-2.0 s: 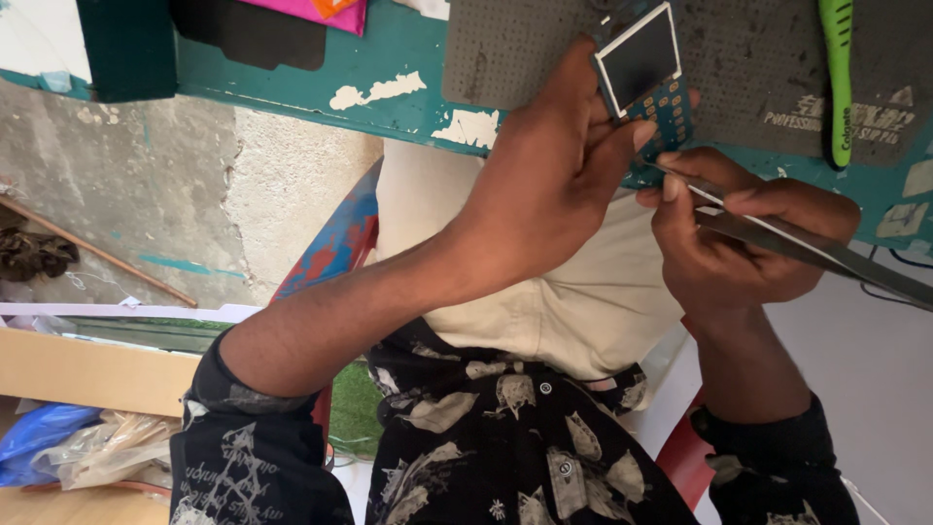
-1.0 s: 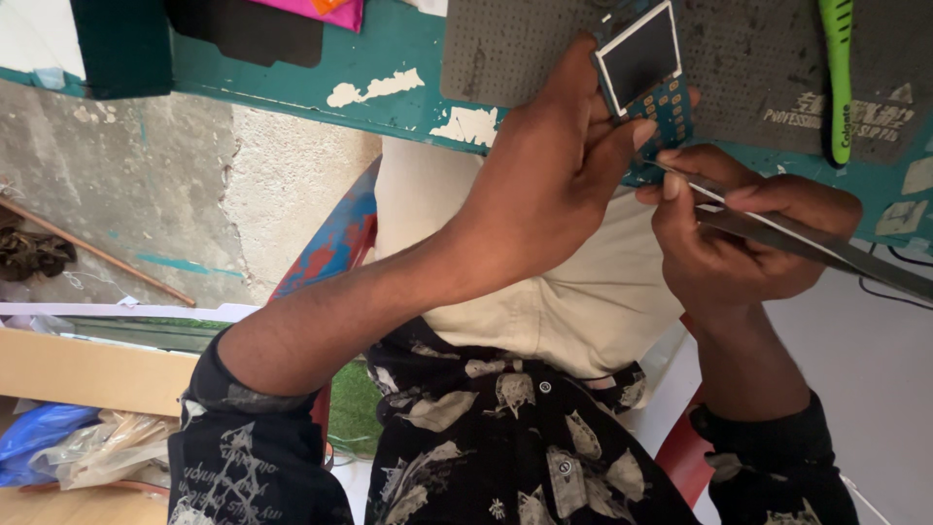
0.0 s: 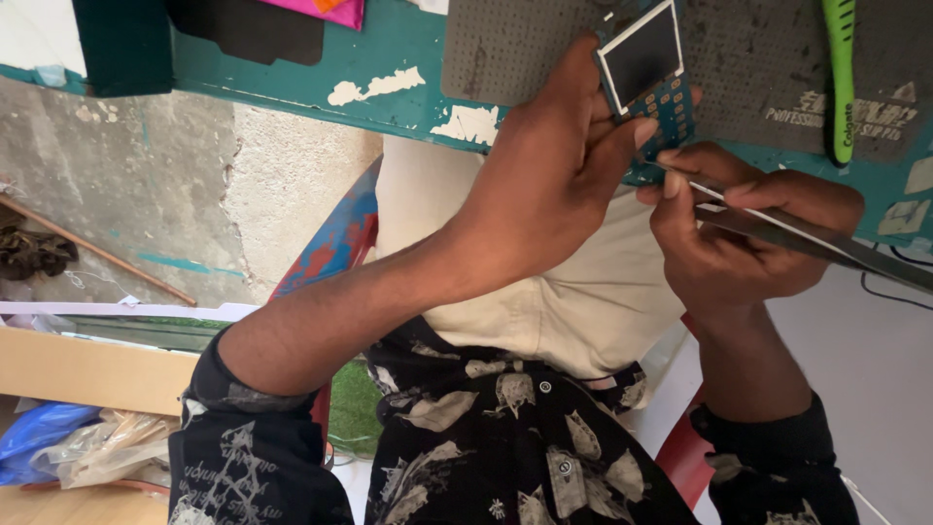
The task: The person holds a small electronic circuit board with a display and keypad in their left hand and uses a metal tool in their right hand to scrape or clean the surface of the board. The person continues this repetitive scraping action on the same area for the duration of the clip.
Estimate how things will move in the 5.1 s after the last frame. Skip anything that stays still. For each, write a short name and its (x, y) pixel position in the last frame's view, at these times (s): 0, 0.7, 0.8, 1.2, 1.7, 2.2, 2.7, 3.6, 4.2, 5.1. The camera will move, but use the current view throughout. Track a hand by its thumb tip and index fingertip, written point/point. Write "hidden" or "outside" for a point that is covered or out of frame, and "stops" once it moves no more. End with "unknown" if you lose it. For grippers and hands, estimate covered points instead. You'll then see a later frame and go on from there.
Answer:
long metal tweezers: (789, 229) (790, 230) (789, 230) (788, 231) (783, 238) (782, 241) (781, 247) (791, 235) (784, 240) (782, 239)
left hand: (645, 126)/(633, 62) (639, 129)/(631, 67) (644, 124)/(631, 73) (640, 125)/(630, 66) (643, 124)/(630, 72) (645, 125)/(635, 61) (646, 119)/(630, 64) (647, 125)/(631, 69) (627, 136)/(610, 89) (641, 126)/(626, 78)

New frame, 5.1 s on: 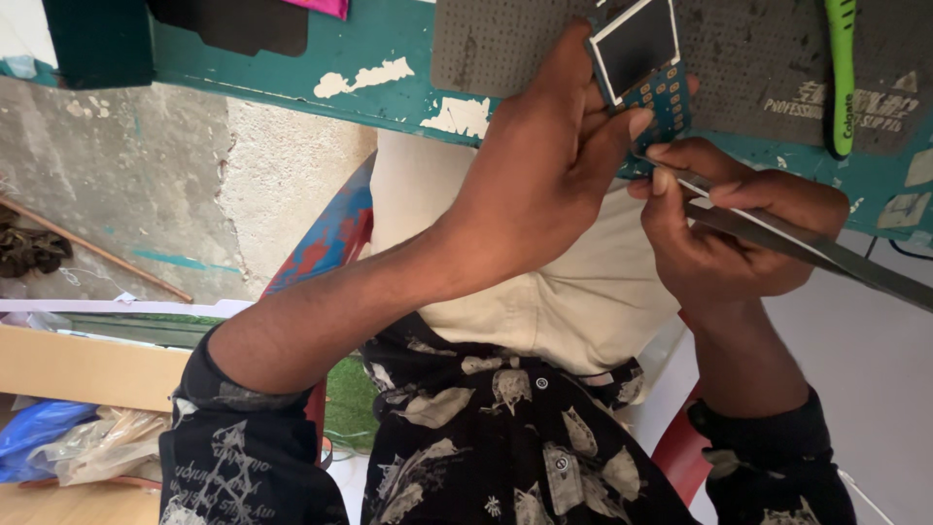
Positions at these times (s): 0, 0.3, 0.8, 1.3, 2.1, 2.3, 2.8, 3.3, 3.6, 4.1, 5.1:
right hand: (660, 175)/(738, 176) (658, 174)/(739, 173) (664, 169)/(741, 173) (664, 167)/(742, 172) (665, 166)/(743, 171) (666, 170)/(745, 175) (666, 170)/(746, 172) (670, 165)/(748, 173) (668, 164)/(751, 169) stops

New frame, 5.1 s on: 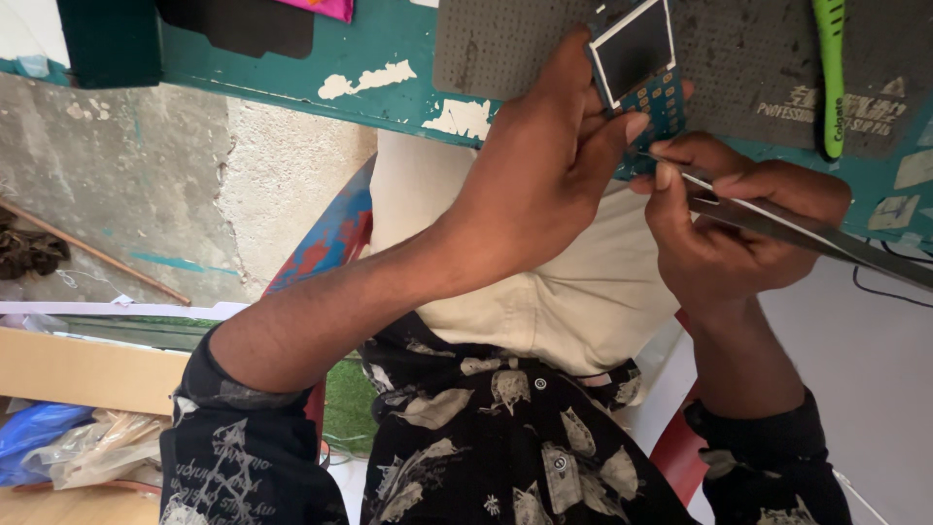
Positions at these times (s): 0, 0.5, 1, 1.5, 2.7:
right hand: (664, 161)/(748, 165) (660, 167)/(738, 174) (665, 166)/(741, 172) (662, 170)/(740, 174) (688, 152)/(765, 160)

